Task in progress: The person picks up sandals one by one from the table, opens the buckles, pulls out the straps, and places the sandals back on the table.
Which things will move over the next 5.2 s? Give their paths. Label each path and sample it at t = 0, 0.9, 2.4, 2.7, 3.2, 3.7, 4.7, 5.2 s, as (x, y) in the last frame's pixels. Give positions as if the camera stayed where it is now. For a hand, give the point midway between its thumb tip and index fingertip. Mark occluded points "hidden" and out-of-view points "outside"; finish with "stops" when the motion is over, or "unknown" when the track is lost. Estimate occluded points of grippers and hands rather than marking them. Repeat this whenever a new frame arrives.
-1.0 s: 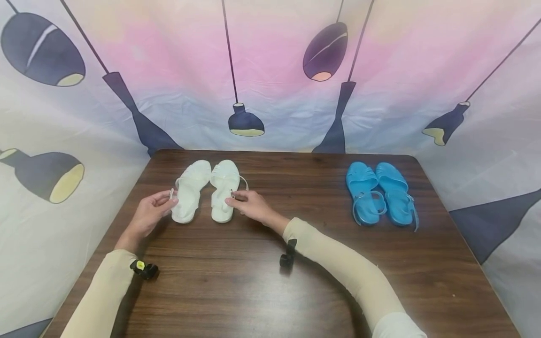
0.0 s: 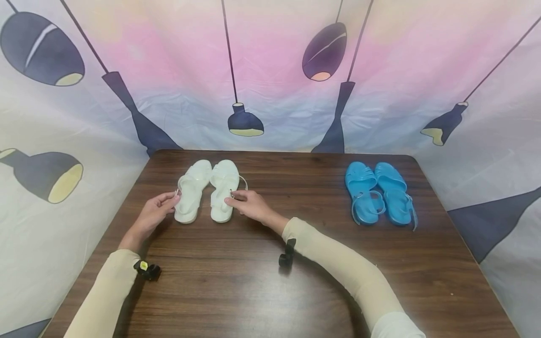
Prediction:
blue sandal: (363, 192) (363, 192) (363, 192) (363, 192) (364, 193) (363, 193) (361, 194) (343, 194)
left hand: (170, 195) (165, 187) (324, 188) (339, 191) (353, 194) (357, 198) (353, 195) (334, 197)
right hand: (221, 196) (232, 189) (367, 181) (371, 191) (371, 194) (369, 194) (367, 191) (350, 194)

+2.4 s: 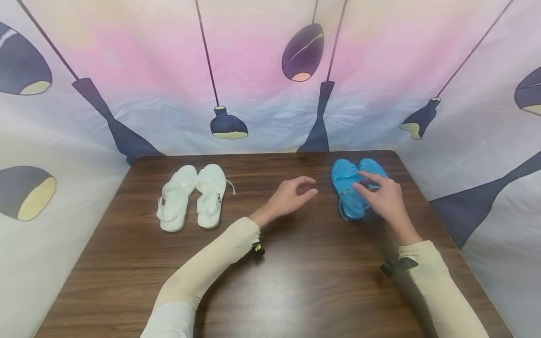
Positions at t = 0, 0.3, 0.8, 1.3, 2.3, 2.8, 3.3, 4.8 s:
blue sandal: (348, 189) (348, 189) (348, 190) (348, 190) (346, 191) (329, 191) (305, 193) (273, 218)
left hand: (310, 187) (325, 189) (338, 191) (342, 195) (338, 192) (320, 195) (294, 199) (259, 228)
right hand: (351, 178) (356, 187) (355, 191) (354, 190) (351, 187) (335, 192) (310, 197) (275, 227)

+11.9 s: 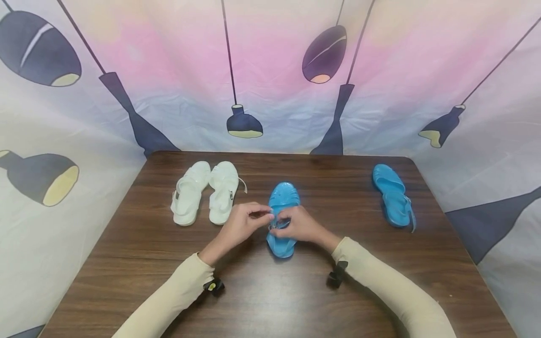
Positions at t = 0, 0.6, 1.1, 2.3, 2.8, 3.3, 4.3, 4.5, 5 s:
left hand: (266, 216) (249, 228) (269, 224) stops
right hand: (268, 232) (268, 225) (274, 222) (280, 224) (275, 221) (271, 226) (284, 223) (285, 222) (277, 215)

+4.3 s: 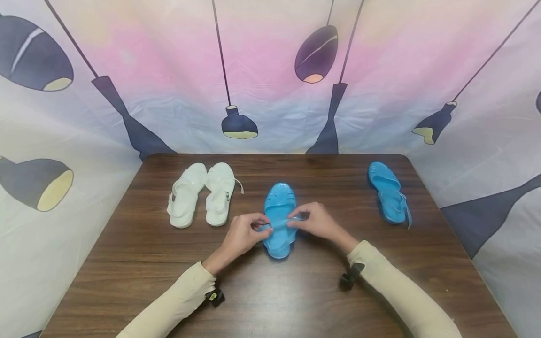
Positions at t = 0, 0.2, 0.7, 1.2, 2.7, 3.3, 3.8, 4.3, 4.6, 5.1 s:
right hand: (281, 223) (282, 222) (273, 215) (268, 225) (282, 221) (284, 221) (283, 213) (267, 206) (267, 205) (287, 217)

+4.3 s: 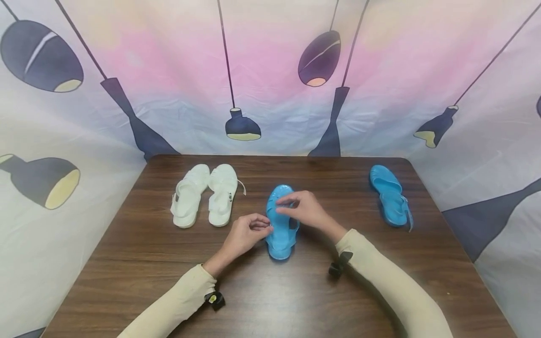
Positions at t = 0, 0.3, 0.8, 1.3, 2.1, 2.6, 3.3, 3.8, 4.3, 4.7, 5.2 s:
blue sandal: (281, 223) (281, 222) (281, 222) (282, 222) (281, 222) (281, 223) (305, 199) (334, 189) (349, 186) (354, 187) (359, 190)
left hand: (265, 227) (264, 227) (265, 229) (267, 229) (268, 230) (268, 230) (292, 208) (321, 197) (336, 193) (343, 194) (349, 196)
right hand: (269, 207) (270, 206) (289, 217) (283, 230) (282, 232) (282, 230) (310, 206) (342, 193) (391, 184) (397, 190) (396, 196)

